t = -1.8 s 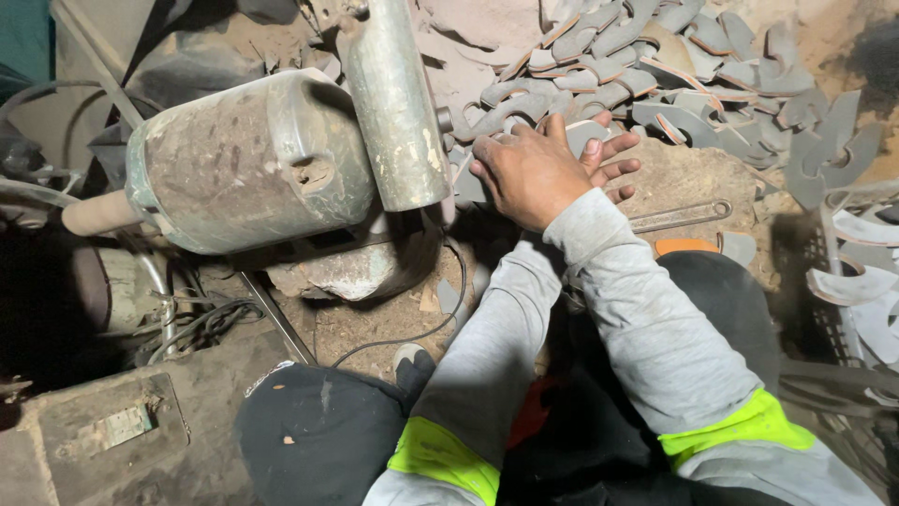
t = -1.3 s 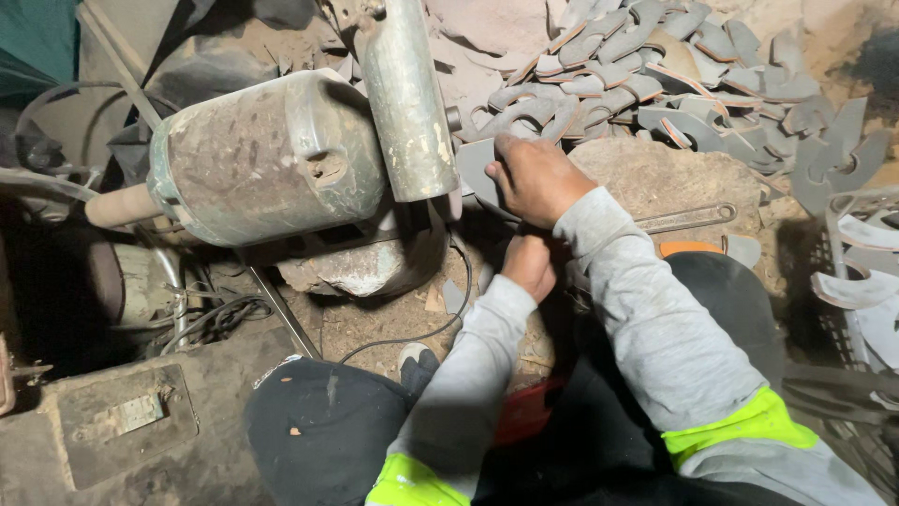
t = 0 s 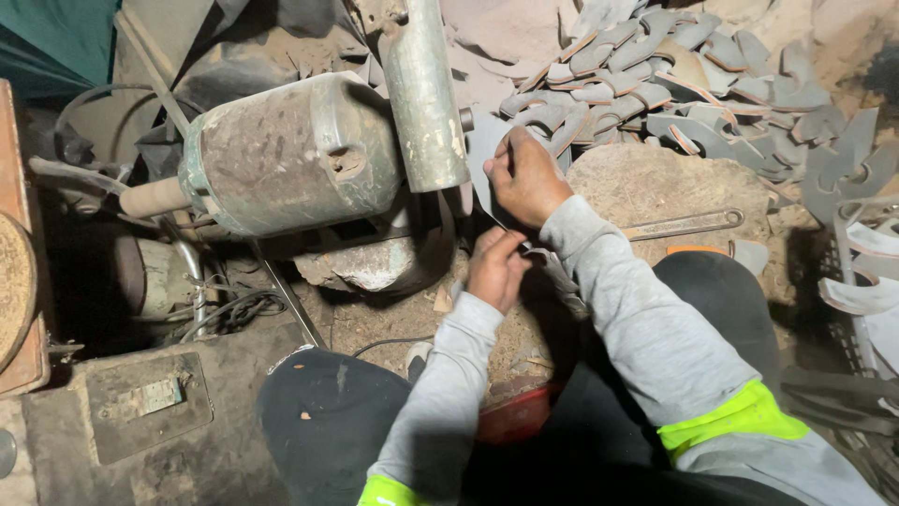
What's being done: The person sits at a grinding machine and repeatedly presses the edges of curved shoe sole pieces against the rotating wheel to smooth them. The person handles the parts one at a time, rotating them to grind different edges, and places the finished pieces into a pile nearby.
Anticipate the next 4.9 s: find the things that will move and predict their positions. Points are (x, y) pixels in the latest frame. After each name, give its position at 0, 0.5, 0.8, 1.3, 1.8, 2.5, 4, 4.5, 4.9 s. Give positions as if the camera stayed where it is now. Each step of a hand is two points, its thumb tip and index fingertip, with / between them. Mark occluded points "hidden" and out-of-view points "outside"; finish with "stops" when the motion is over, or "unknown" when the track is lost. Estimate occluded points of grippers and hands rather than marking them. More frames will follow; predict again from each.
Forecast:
curved grey sole piece with orange-striped edge: (489, 180) (528, 208) (514, 202) (485, 183) (484, 182) (501, 217) (481, 193) (481, 194) (482, 207)
left hand: (520, 226)/(514, 237) (557, 255)/(557, 245) (534, 250)/(531, 235) (519, 217)/(530, 224) (524, 220)/(532, 229) (494, 271)/(491, 243) (498, 227)/(492, 212) (495, 228)/(491, 208) (500, 249)/(488, 217)
right hand: (483, 158)/(498, 152) (528, 192)/(514, 183) (522, 185)/(509, 179) (474, 136)/(497, 128) (476, 138)/(494, 122) (523, 179)/(509, 174) (486, 189)/(487, 159) (484, 189)/(485, 159) (486, 210)/(486, 183)

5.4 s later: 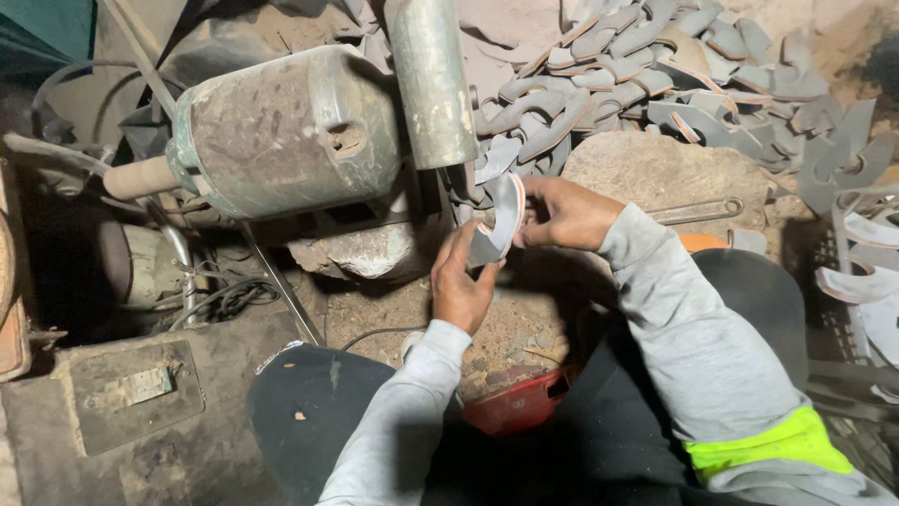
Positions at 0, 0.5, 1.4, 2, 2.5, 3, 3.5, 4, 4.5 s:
curved grey sole piece with orange-striped edge: (503, 219) (485, 206) (501, 223) (505, 212) (486, 185) (482, 184) (483, 196) (506, 221) (484, 210)
left hand: (499, 264)/(475, 221) (505, 256)/(491, 213) (504, 267)/(477, 223) (513, 264)/(482, 223) (499, 225)/(487, 194) (496, 218)/(491, 187) (497, 236)/(488, 198) (486, 267)/(465, 222) (507, 261)/(490, 217)
right hand: (520, 244)/(498, 211) (489, 216)/(489, 186) (511, 248)/(493, 212) (526, 230)/(500, 193) (491, 182)/(489, 154) (487, 178)/(490, 148) (487, 197)/(489, 165) (525, 243)/(506, 212) (490, 213)/(495, 193)

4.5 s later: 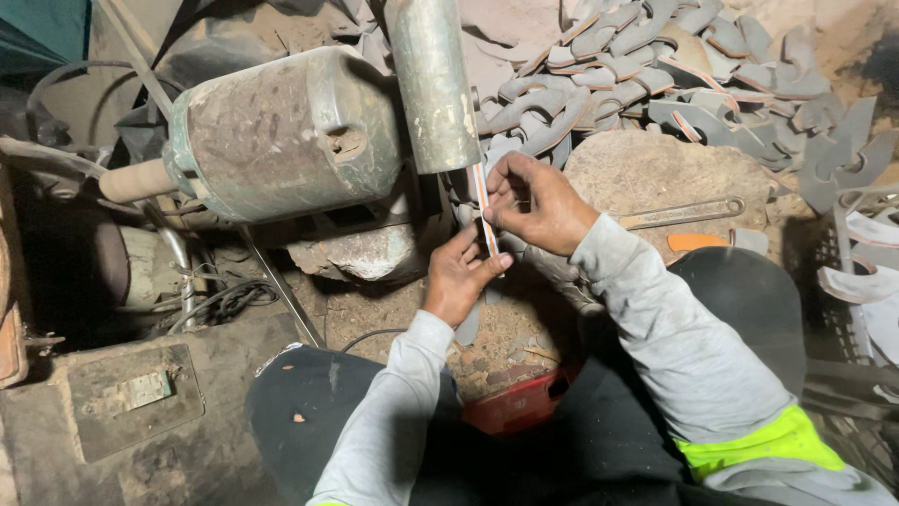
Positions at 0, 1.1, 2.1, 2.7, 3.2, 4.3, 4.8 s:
curved grey sole piece with orange-striped edge: (485, 211) (499, 181) (493, 176) (498, 206) (487, 201) (490, 220) (496, 193)
left hand: (508, 261)/(491, 217) (511, 242)/(493, 201) (500, 240)/(500, 208) (502, 260)/(484, 216) (497, 248)/(498, 214) (503, 271)/(510, 252) (506, 258)/(501, 221)
right hand: (490, 214)/(495, 194) (505, 196)/(500, 155) (494, 188)/(496, 158) (497, 218)/(499, 191) (488, 197)/(493, 171) (487, 216)/(489, 192) (494, 200)/(502, 175)

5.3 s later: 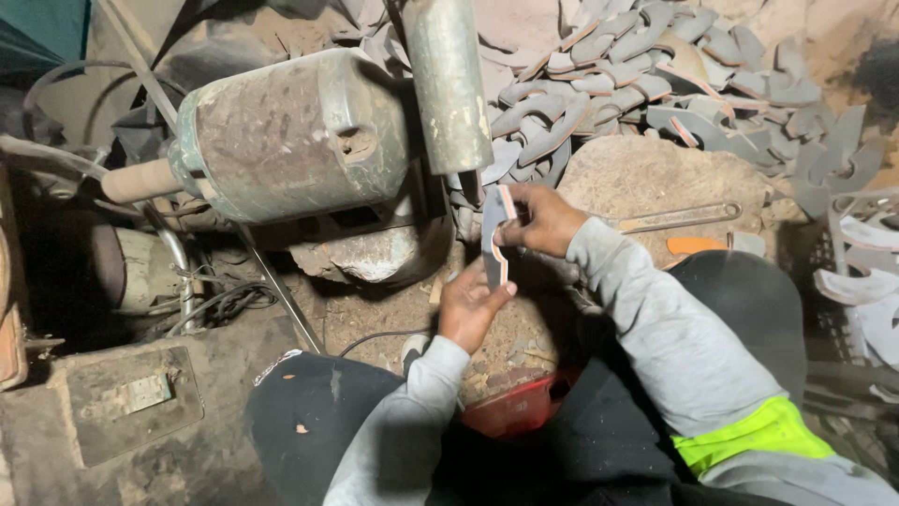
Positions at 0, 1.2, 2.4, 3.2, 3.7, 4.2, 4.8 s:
curved grey sole piece with orange-striped edge: (494, 232) (501, 216) (276, 494) hidden hidden hidden hidden
curved grey sole piece with orange-striped edge: hidden hidden (494, 274) (505, 253) (513, 198) (522, 196) (509, 192)
left hand: (512, 284)/(498, 250) (506, 268)/(471, 237) outside (398, 344)/(388, 332) (499, 312)/(486, 294) (511, 249)/(517, 250) (497, 243)/(508, 248)
right hand: (494, 240)/(489, 215) (533, 221)/(520, 197) (520, 235)/(517, 223) (471, 270)/(467, 258) (516, 220)/(502, 188) (517, 180)/(511, 171) (496, 169)/(494, 158)

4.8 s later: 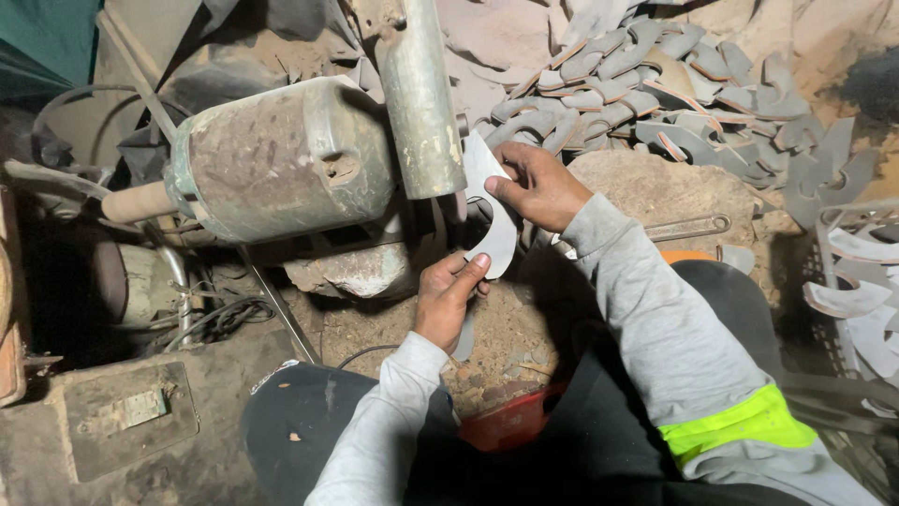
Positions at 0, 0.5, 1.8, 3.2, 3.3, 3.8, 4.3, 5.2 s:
curved grey sole piece with orange-striped edge: (497, 208) (503, 228) (510, 209) (496, 198) (499, 206) (520, 225) (495, 227) (495, 217)
left hand: (486, 258)/(498, 263) (491, 279)/(502, 287) (575, 257)/(574, 267) (486, 244)/(497, 245) (494, 260)/(500, 256) (530, 288)/(503, 250) (525, 256)/(534, 246) (522, 243)/(538, 238)
right hand: (485, 185)/(483, 175) (489, 201)/(496, 200) (498, 195)/(503, 195) (476, 150)/(485, 145) (480, 167)/(486, 158) (507, 202)/(514, 168) (489, 182)/(504, 193) (483, 168)/(493, 172)

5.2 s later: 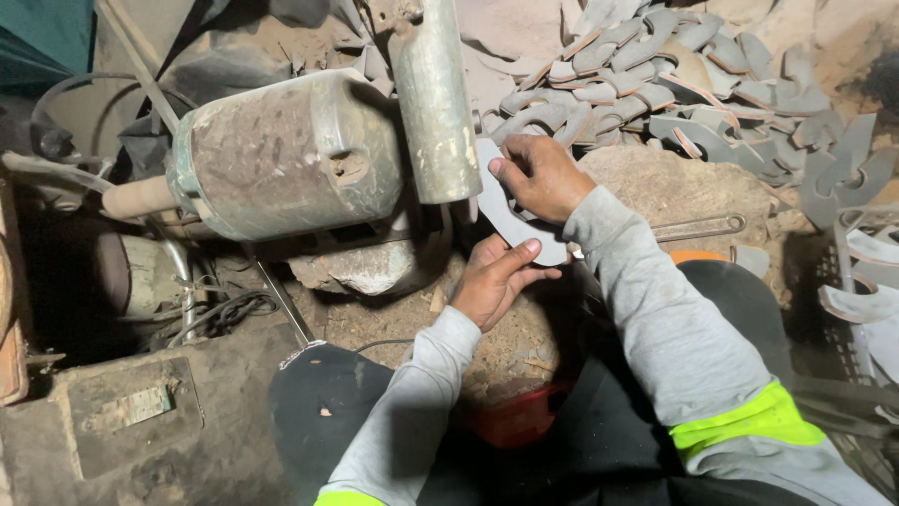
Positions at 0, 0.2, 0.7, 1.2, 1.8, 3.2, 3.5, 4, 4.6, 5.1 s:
curved grey sole piece with orange-striped edge: (504, 215) (508, 237) (504, 231) (504, 216) (510, 227) (539, 208) (534, 228) (533, 215) (506, 192) (549, 153)
left hand: (532, 242)/(547, 236) (545, 272)/(557, 257) (535, 273)/(538, 256) (539, 240)/(558, 230) (505, 274)/(500, 268) (563, 239)/(568, 255) (551, 267)/(533, 281) (554, 264)/(527, 231) (573, 229)/(573, 214) (617, 127)/(627, 110)
right hand: (493, 164)/(503, 168) (497, 194)/(518, 200) (507, 198)/(516, 207) (488, 163)/(490, 166) (536, 206)/(535, 164) (501, 159)/(504, 152) (517, 204)/(507, 198) (521, 180)/(543, 177) (506, 177)/(516, 185) (503, 177)/(522, 173)

